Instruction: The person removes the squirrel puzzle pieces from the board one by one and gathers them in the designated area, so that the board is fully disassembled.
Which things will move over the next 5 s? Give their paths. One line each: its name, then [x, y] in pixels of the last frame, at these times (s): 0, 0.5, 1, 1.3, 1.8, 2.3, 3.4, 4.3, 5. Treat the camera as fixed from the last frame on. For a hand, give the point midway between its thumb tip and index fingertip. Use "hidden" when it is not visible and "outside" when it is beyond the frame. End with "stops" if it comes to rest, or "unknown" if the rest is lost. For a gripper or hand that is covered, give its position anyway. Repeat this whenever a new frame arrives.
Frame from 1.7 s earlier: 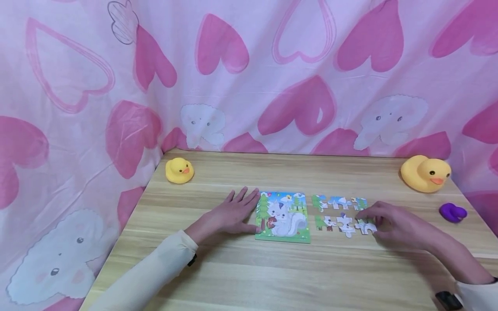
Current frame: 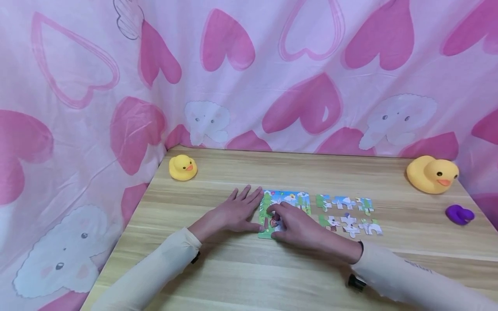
corner puzzle piece with tree trunk and acorn: [267, 228] [268, 227] [269, 227] [269, 227] [277, 225] [322, 235] [334, 251] stops
right hand: [271, 225] [272, 227] [272, 227] [272, 227] [281, 226] [326, 237] [315, 234] [287, 228] [285, 230]

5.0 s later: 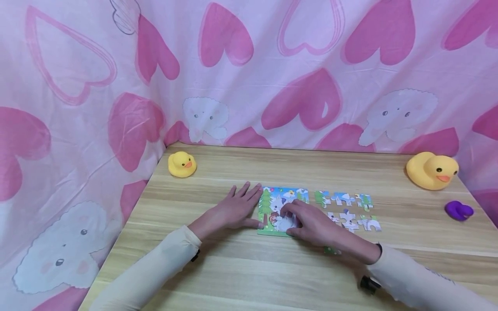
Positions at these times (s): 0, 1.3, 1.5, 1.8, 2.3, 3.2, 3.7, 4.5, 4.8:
puzzle piece with white squirrel body: [283, 224] [290, 224] [312, 227] [345, 235] [356, 247] stops
right hand: [284, 227] [293, 227] [314, 231] [347, 239] [357, 250] [311, 228] [301, 224] [301, 227] [308, 225]

